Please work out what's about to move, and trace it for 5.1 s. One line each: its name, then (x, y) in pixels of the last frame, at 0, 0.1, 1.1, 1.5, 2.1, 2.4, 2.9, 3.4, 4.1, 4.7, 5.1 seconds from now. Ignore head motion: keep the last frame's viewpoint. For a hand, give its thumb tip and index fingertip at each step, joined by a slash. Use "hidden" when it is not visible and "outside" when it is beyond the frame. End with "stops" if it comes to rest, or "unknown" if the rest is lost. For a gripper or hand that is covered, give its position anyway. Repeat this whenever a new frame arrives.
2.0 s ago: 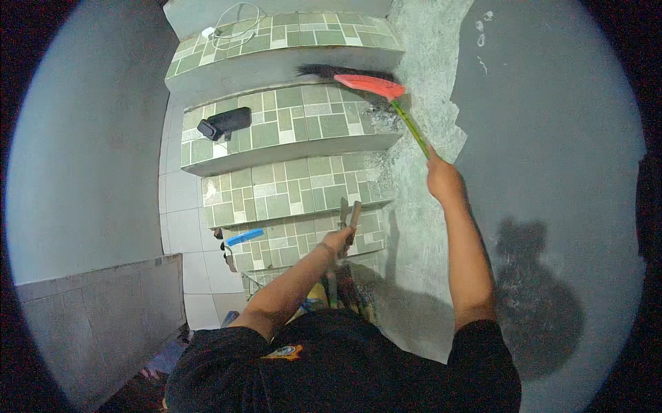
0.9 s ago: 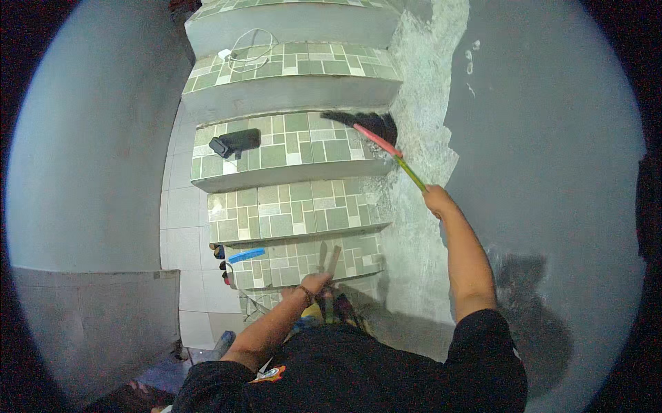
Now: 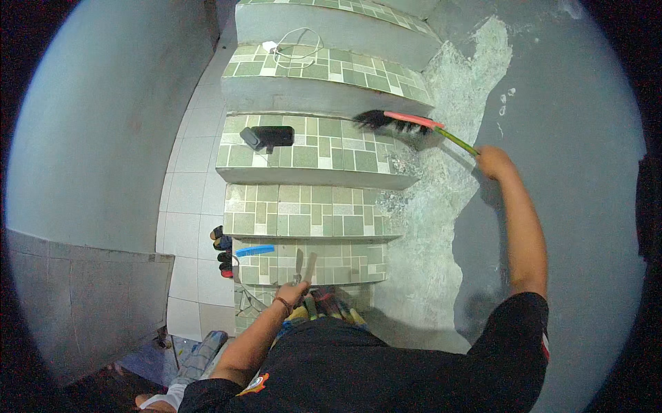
broom with red head and green handle: (428, 123) (422, 119) (416, 175) (433, 181) (430, 161) (420, 150) (411, 177) (435, 180) (358, 223) (404, 204) (409, 204)
metal putty knife: (299, 268) (299, 268) (297, 273) (294, 268) (284, 271) (282, 270) (284, 269) (289, 270) (273, 270) stops
brown rectangular block: (309, 269) (310, 270) (308, 275) (305, 272) (295, 275) (294, 276) (296, 273) (298, 275) (283, 275) (282, 282) (285, 278)
left hand: (307, 282)/(304, 292) (307, 281)/(304, 291) (304, 288)/(300, 296) (300, 284)/(298, 292) (292, 288)/(279, 293) (287, 289)/(279, 290) (290, 286)/(281, 292) (294, 290)/(286, 294) (278, 287)/(272, 293) (276, 294)/(271, 298) (278, 289)/(273, 293)
right hand: (479, 163)/(477, 160) (469, 158)/(469, 155) (462, 204)/(464, 203) (481, 235)/(481, 231) (460, 211)/(459, 204) (449, 194)/(448, 191) (450, 217)/(449, 216) (483, 257)/(484, 246) (424, 277)/(417, 263) (434, 247)/(435, 244) (442, 248)/(442, 247)

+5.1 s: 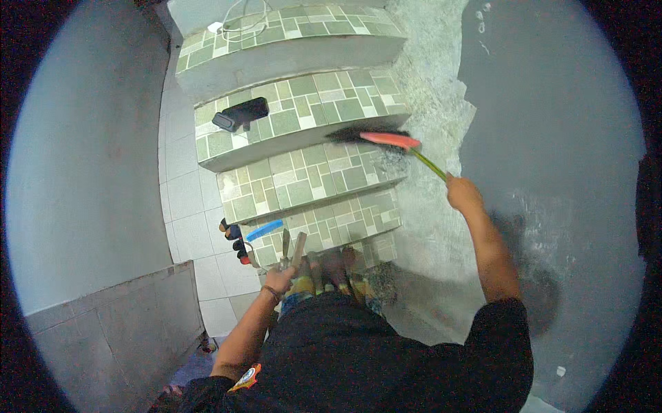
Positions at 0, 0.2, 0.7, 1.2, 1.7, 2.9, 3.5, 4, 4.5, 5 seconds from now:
broom with red head and green handle: (405, 144) (404, 153) (409, 177) (404, 151) (402, 153) (407, 107) (428, 105) outside outside (400, 1)
metal putty knife: (286, 249) (287, 250) (282, 251) (279, 256) (283, 253) (305, 234) (310, 233) (295, 244) (290, 250) (290, 249)
brown rectangular block: (298, 251) (299, 252) (295, 252) (292, 259) (296, 255) (319, 236) (324, 230) (310, 239) (306, 244) (304, 242)
left hand: (294, 265)/(291, 270) (296, 266)/(290, 272) (292, 267)/(289, 274) (289, 274)/(284, 278) (293, 272)/(285, 274) (319, 251)/(306, 255) (326, 247)/(318, 254) (313, 256)/(304, 262) stops
right hand: (451, 183)/(451, 181) (442, 185)/(442, 182) (456, 202)/(457, 201) (444, 186)/(443, 183) (444, 186)/(444, 186) (452, 193)/(458, 179) (497, 146)/(496, 147) (446, 26)/(444, 23) (426, 5)/(427, 6) (470, 19)/(466, 15)

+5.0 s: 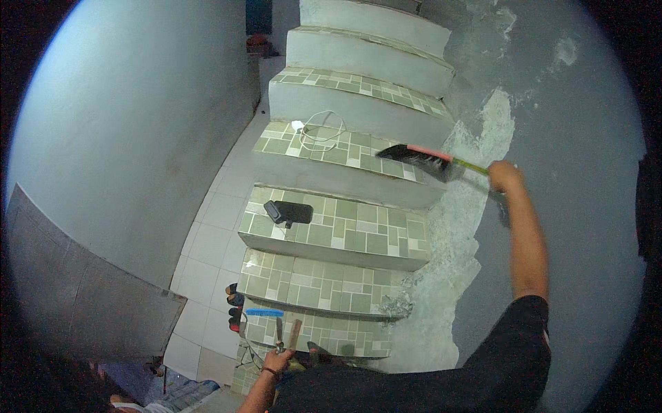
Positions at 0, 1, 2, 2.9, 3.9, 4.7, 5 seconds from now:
broom with red head and green handle: (444, 157) (437, 163) (446, 207) (414, 263) (413, 297) (418, 340) (418, 339)
metal putty knife: (279, 336) (282, 321) (289, 333) (269, 340) (275, 342) (273, 338) (279, 334)
brown rectangular block: (294, 336) (296, 324) (305, 337) (282, 347) (286, 350) (286, 346) (290, 341)
left hand: (293, 351)/(286, 353) (293, 336)/(286, 344) (296, 350)/(289, 351) (271, 360)/(264, 361) (275, 361)/(267, 361) (275, 357)/(266, 358) (281, 353)/(270, 352)
right hand: (497, 179)/(495, 175) (474, 189)/(473, 189) (508, 227)/(506, 225) (466, 315)/(467, 303) (444, 342)/(446, 344) (437, 405)/(444, 393) (440, 412)/(450, 398)

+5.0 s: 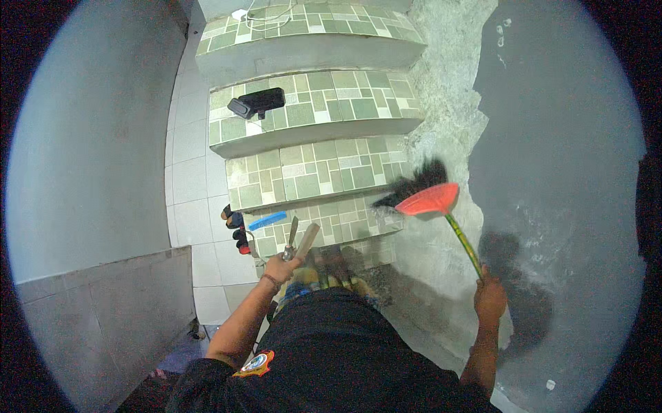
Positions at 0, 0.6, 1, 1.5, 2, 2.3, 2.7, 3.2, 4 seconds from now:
broom with red head and green handle: (443, 203) (399, 68) (379, 56) (367, 61) stops
metal putty knife: (292, 239) (285, 242) (304, 240) (352, 202) (391, 185) (409, 177) (414, 147) stops
brown rectangular block: (306, 242) (299, 243) (320, 235) (362, 195) (345, 231) (341, 235) (320, 268) (365, 234) (336, 165)
left hand: (302, 259)/(290, 262) (301, 258)/(294, 264) (325, 254)/(315, 262) (359, 220)/(346, 219) (366, 233)/(360, 228) (360, 255)/(342, 243) (322, 283)/(307, 280) (365, 246)/(355, 248) (331, 180)/(325, 171)
right hand: (480, 284)/(486, 267) (505, 48)/(500, 43) (466, 37)/(459, 26) (359, 219)/(362, 216) (369, 221)/(369, 229) (405, 182)/(404, 187) (415, 154)/(419, 147) stops

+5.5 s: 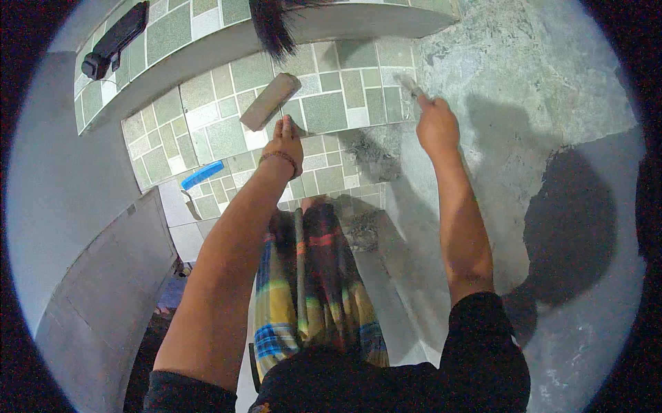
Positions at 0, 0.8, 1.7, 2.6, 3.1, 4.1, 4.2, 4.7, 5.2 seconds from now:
broom with red head and green handle: (274, 15) (274, 15) (274, 15) outside outside (446, 104) (434, 121) (376, 229) (260, 200)
metal putty knife: (414, 89) (425, 99) (248, 169) (226, 233) (198, 252) (187, 274) (189, 270) (199, 261) (281, 239)
left hand: (286, 164)/(289, 123) (282, 166)/(290, 124) (288, 191)/(297, 187) (247, 256)/(251, 251) (219, 280)/(223, 274) (205, 298)/(210, 291) (205, 296)/(210, 287) (216, 288)/(222, 283) (294, 256)/(310, 257)
right hand: (428, 113)/(424, 96) (430, 125)/(432, 109) (318, 144)/(313, 91) (588, 51)/(562, 16) (573, 76)/(553, 32) (470, 229)/(474, 206) (451, 221)/(456, 198) (390, 322)/(394, 300) (291, 273)/(299, 262)

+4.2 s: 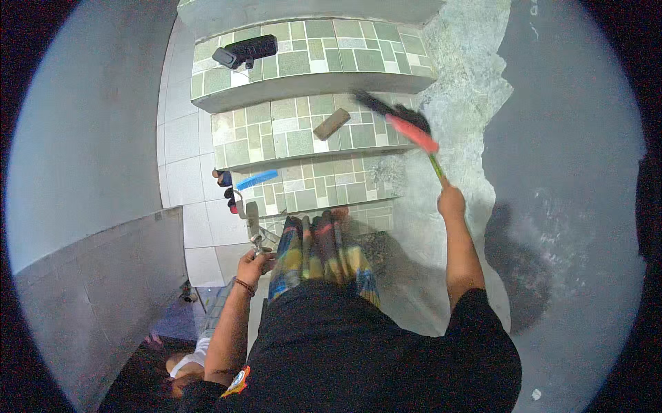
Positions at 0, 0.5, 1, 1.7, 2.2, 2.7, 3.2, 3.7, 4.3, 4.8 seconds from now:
broom with red head and green handle: (426, 144) (397, 209) (308, 198) (310, 203) (311, 202) (311, 203) (326, 203) stops
metal putty knife: (254, 230) (268, 222) (330, 218) (385, 176) (391, 161) (401, 164) (403, 160) (394, 171) (395, 170) (400, 175)
left hand: (264, 253)/(267, 250) (279, 244)/(281, 245) (342, 225)/(351, 230) (359, 240)/(360, 233) (361, 237)/(362, 232) (359, 240)/(362, 233) (370, 244)/(374, 238) stops
right hand: (444, 195)/(445, 181) (416, 272)/(416, 253) (337, 242)/(341, 237) (394, 189)/(388, 181) (398, 171)/(393, 164) (404, 175)/(403, 169) (405, 171)/(406, 165) (400, 184)/(396, 174) (402, 182)/(399, 173) (404, 185)/(404, 176)

